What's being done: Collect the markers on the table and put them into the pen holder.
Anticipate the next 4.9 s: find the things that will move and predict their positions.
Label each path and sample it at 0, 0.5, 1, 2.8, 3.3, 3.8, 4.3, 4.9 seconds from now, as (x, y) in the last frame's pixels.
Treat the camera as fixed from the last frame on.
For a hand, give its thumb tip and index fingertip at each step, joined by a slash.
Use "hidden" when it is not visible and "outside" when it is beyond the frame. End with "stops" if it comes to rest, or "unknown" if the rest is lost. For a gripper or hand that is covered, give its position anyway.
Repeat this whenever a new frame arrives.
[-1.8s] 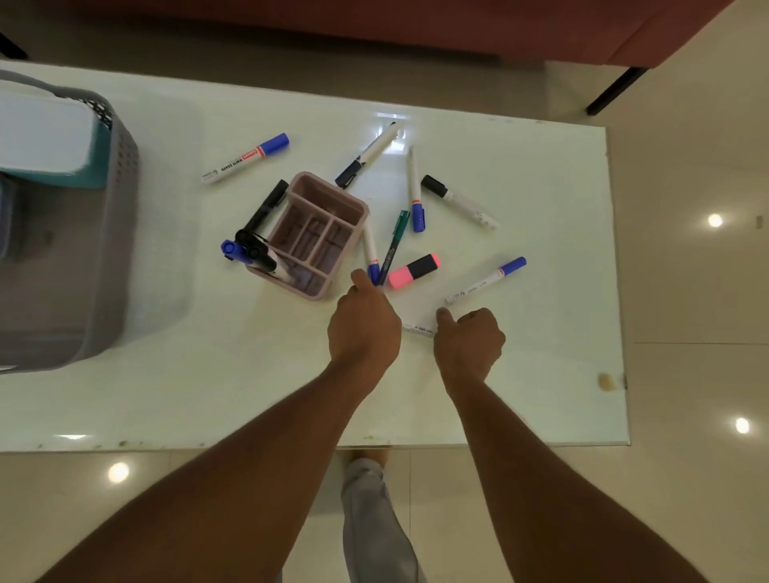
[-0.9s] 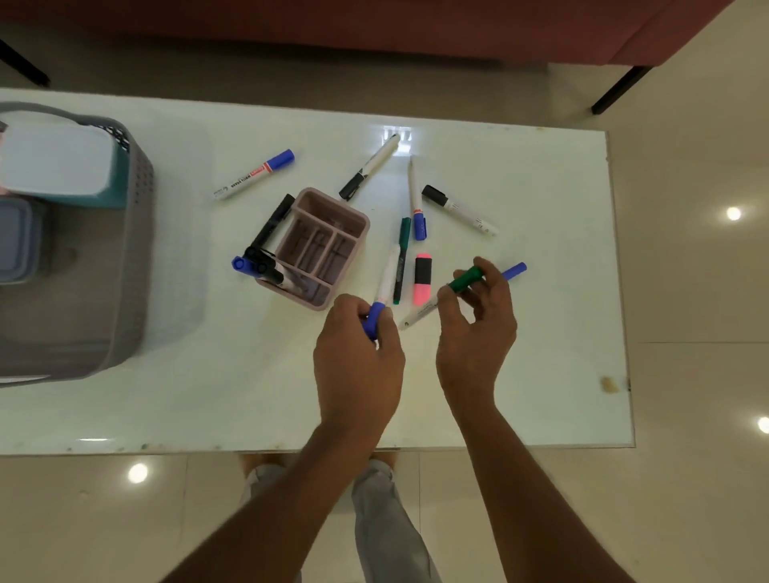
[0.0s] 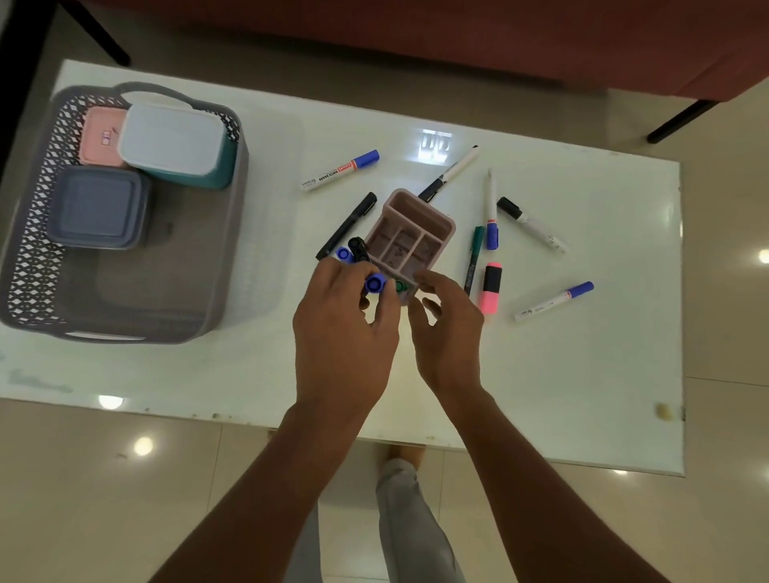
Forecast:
white marker with green cap: (401, 288) (408, 301) (412, 285) (429, 301) stops
white marker with blue cap: (375, 284) (395, 282) (415, 286) (415, 286) (415, 286) hidden hidden hidden
thin dark green pen: (473, 258) (473, 258) (473, 258) (473, 258) (482, 264) (515, 193) (387, 264) hidden
mauve compartment pen holder: (407, 243) (407, 243) (407, 243) (407, 243) (407, 243) (407, 243) (405, 266) (403, 257)
left hand: (396, 284)/(372, 270) (403, 284)/(387, 260) (364, 289)/(336, 236) (532, 264)/(516, 260) (498, 280)/(473, 275) (536, 206)/(508, 153) (346, 272)/(379, 258) (332, 294)/(359, 263)
right hand: (414, 297)/(415, 272) (408, 303)/(411, 268) (403, 294)/(406, 280) (484, 273)/(482, 286) unknown

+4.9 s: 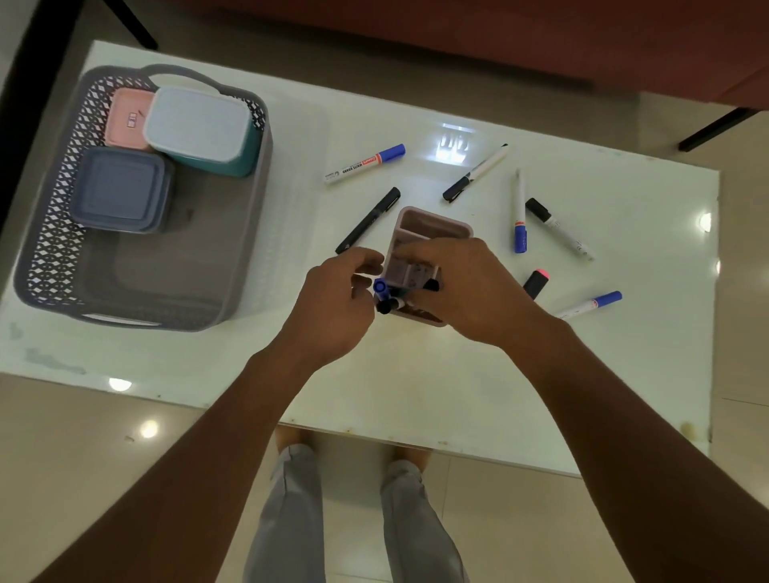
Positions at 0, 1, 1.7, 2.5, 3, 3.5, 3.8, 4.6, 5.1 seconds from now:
white marker with black cap: (559, 228) (559, 228) (565, 230) (493, 194) (486, 182) (538, 213) (553, 203) (412, 153) (402, 197)
white marker with blue cap: (586, 308) (586, 308) (628, 285) (579, 214) (579, 217) (597, 245) (590, 222) (467, 148) (442, 172)
white marker with blue cap: (519, 212) (519, 212) (519, 212) (519, 212) (528, 225) (551, 247) (560, 229) (445, 153) (432, 173)
left hand: (354, 289)/(383, 259) (568, 239)/(573, 234) (580, 222)/(564, 229) (505, 201)/(497, 203) (493, 200)/(488, 196) (527, 227)/(530, 227) (555, 220)/(557, 224) (420, 181)/(423, 158) (406, 218)/(413, 201)
right hand: (402, 294)/(393, 259) (571, 257)/(561, 248) (623, 284)/(612, 298) (561, 214)/(552, 221) (570, 222)/(558, 213) (573, 240)/(572, 246) (554, 220)/(554, 227) (440, 167)/(434, 151) (433, 198)/(430, 176)

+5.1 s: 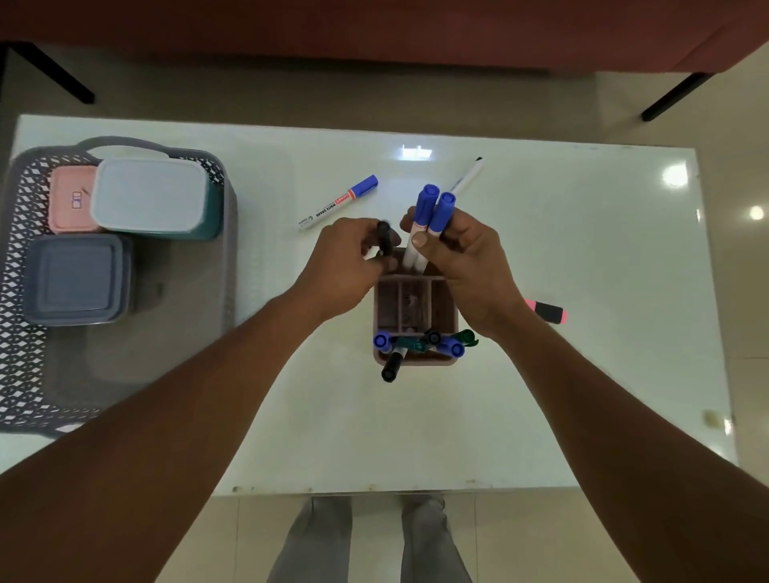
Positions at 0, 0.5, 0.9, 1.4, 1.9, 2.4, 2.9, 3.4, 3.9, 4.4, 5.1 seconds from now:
white marker with black cap: (386, 242) (393, 252) (385, 250) (380, 251) (384, 252) (384, 252) (384, 252) hidden hidden hidden (372, 262)
white marker with blue cap: (433, 233) (426, 250) (425, 260) (408, 258) (442, 262) stops
white marker with blue cap: (418, 226) (412, 245) (414, 252) (396, 241) (434, 247) stops
all-black marker: (351, 262) (351, 262) (351, 262) (351, 262) (351, 262) (355, 249) (362, 181) (368, 202) (396, 247) (403, 239) (423, 234)
slim white pen with black cap: (460, 184) (460, 184) (460, 184) (460, 184) (460, 184) (447, 194) (458, 150) (413, 237) (423, 259) stops
left hand: (394, 262)/(399, 243) (403, 263)/(405, 241) (397, 272)/(393, 235) (387, 266)/(391, 237) (329, 280)/(353, 243) (357, 253)/(350, 250) (364, 188)/(359, 179) (380, 212)/(367, 180) (399, 260)/(398, 239) (398, 256)/(403, 218) (376, 269)/(384, 249)
right hand: (420, 240)/(413, 216) (410, 254)/(404, 209) (426, 268)/(418, 204) (411, 262)/(393, 241) (462, 267)/(434, 226) (459, 209)/(432, 193) (466, 133)/(469, 115) (423, 243)/(411, 210) (460, 250)/(423, 195) (403, 237)/(399, 212) (429, 232)/(433, 216)

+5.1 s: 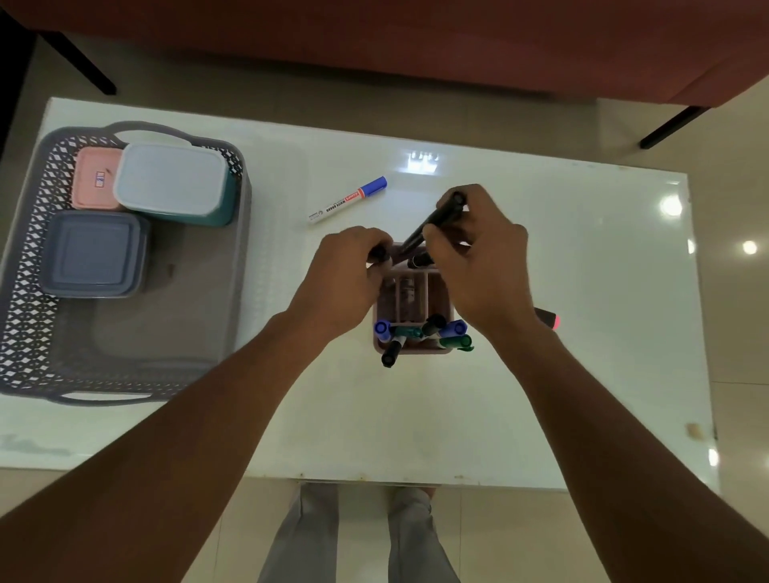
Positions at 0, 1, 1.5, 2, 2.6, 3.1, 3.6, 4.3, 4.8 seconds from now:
white marker with blue cap: (445, 254) (445, 254) (445, 254) (445, 254) (438, 244) (433, 236) (419, 244) (432, 251) (432, 251)
white marker with blue cap: (439, 237) (439, 237) (439, 237) (439, 237) (429, 233) (423, 230) (410, 233) (419, 235) (419, 235)
all-black marker: (429, 227) (397, 243) stops
blue-capped marker with red label: (348, 201) (349, 196) (372, 158) (473, 200) (499, 246) (500, 235) (446, 224) (437, 236) (437, 236)
mauve compartment pen holder: (413, 298) (413, 298) (413, 298) (413, 298) (413, 298) (405, 292) (399, 293) (398, 294) (445, 314)
left hand: (381, 261)/(390, 244) (335, 222)/(335, 202) (361, 198)/(360, 187) (415, 250)/(421, 213) (453, 266)/(485, 249) (422, 249)/(439, 237) (406, 251)/(431, 224) (381, 272)/(344, 230) (340, 281)/(359, 296)
right hand: (435, 226)/(439, 212) (467, 230)/(454, 209) (479, 205)/(472, 180) (473, 192)/(481, 172) (494, 247)/(511, 230) (492, 234)/(511, 221) (443, 225)/(453, 215) (448, 229)/(438, 235) (480, 299)/(466, 298)

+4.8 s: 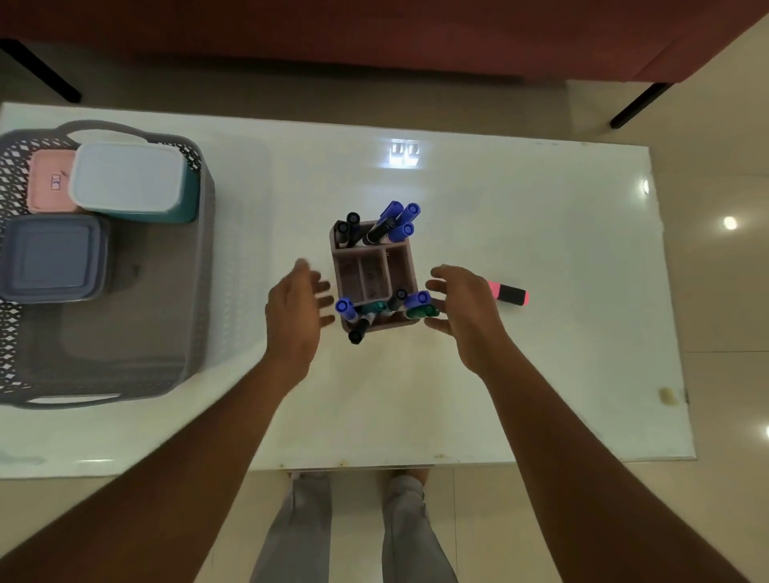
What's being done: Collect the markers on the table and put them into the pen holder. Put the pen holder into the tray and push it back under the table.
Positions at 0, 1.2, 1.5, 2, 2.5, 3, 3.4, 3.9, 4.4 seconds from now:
white marker with green cap: (421, 313) (421, 313) (421, 313) (421, 313) (421, 313) (421, 287) (407, 284) (185, 264) outside
white marker with blue cap: (415, 301) (415, 301) (415, 301) (415, 301) (415, 301) (402, 292) (390, 292) (161, 286) outside
thin dark green pen: (374, 308) (374, 308) (374, 308) (374, 308) (374, 308) (391, 329) (388, 330) (215, 333) (26, 355)
white marker with black cap: (341, 233) (341, 233) (341, 233) (341, 233) (341, 233) (299, 301) (289, 328) (20, 374) outside
white marker with blue cap: (398, 234) (398, 234) (398, 234) (398, 234) (398, 234) (349, 262) (331, 269) (130, 266) outside
white marker with blue cap: (384, 219) (384, 219) (384, 219) (384, 219) (384, 219) (327, 265) (309, 278) (106, 284) outside
all-black marker: (353, 226) (353, 226) (353, 226) (353, 226) (353, 226) (305, 288) (291, 313) (3, 352) outside
slim white pen with black cap: (377, 232) (377, 232) (377, 232) (377, 232) (377, 232) (320, 271) (303, 292) (15, 314) outside
blue-capped marker with red label: (402, 219) (402, 219) (402, 219) (402, 219) (402, 219) (338, 247) (318, 259) (97, 256) outside
pink and black highlighter: (507, 293) (508, 219) (430, 222) (405, 268) (392, 260) (357, 279) (343, 288) (166, 286) (1, 317)
mauve compartment pen holder: (375, 275) (375, 275) (375, 275) (371, 270) (371, 270) (355, 306) (346, 316) (147, 331) outside
left hand: (304, 267)/(326, 282) (530, 234)/(517, 212) (405, 227)/(422, 215) (323, 223)/(350, 196) (315, 225)/(345, 217) (295, 293)/(311, 291) (296, 293)/(320, 294) (78, 324)/(118, 310) outside
right hand: (445, 278)/(432, 278) (500, 230)/(497, 204) (425, 241)/(423, 211) (406, 278)/(396, 260) (437, 282)/(428, 271) (407, 350)/(399, 319) (406, 323)/(393, 304) (261, 322)/(242, 297) (88, 344)/(70, 322)

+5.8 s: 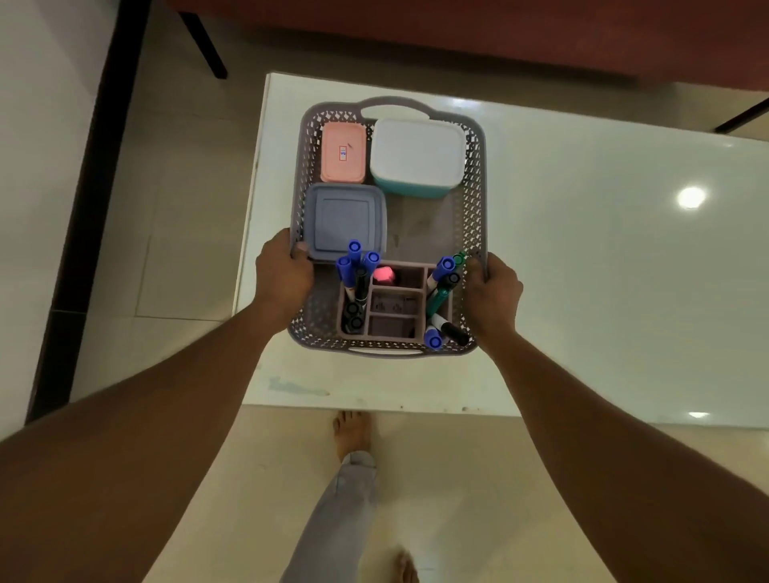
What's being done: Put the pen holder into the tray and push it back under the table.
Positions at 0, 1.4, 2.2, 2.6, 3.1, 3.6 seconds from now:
white marker with green cap: (458, 261) outside (423, 372) (420, 371) (417, 374) hidden
white marker with blue cap: (441, 270) outside (413, 377) (410, 377) (408, 380) hidden
thin dark green pen: (437, 301) outside (413, 391) (410, 389) (408, 391) hidden
white marker with black cap: (353, 322) outside (361, 402) (362, 399) (361, 403) hidden
white marker with blue cap: (369, 262) outside (371, 368) (371, 369) (371, 373) hidden
white marker with blue cap: (346, 275) outside (357, 379) (358, 379) (359, 382) hidden
all-black marker: (353, 309) outside (362, 398) (362, 396) (362, 401) hidden
slim white pen with black cap: (362, 286) outside (366, 382) (366, 383) (366, 386) hidden
blue-capped marker with red label: (354, 255) outside (361, 364) (362, 364) (363, 369) hidden
pink and black highlighter: (383, 274) outside (379, 376) (378, 376) (378, 379) hidden
mauve compartment pen holder: (392, 304) outside (385, 393) (384, 391) (384, 394) hidden
grey perforated plastic tray: (388, 228) (353, 569) (379, 368) stops
left hand: (299, 246)/(305, 247) (281, 570)/(290, 544) (328, 374)/(337, 361) (330, 370)/(335, 360) (346, 416)/(346, 408) (349, 375)/(346, 370)
right hand: (481, 265)/(469, 282) (428, 582)/(415, 574) (435, 369)/(429, 366) (431, 370)/(428, 364) (412, 416)/(411, 408) (416, 370)/(419, 363)

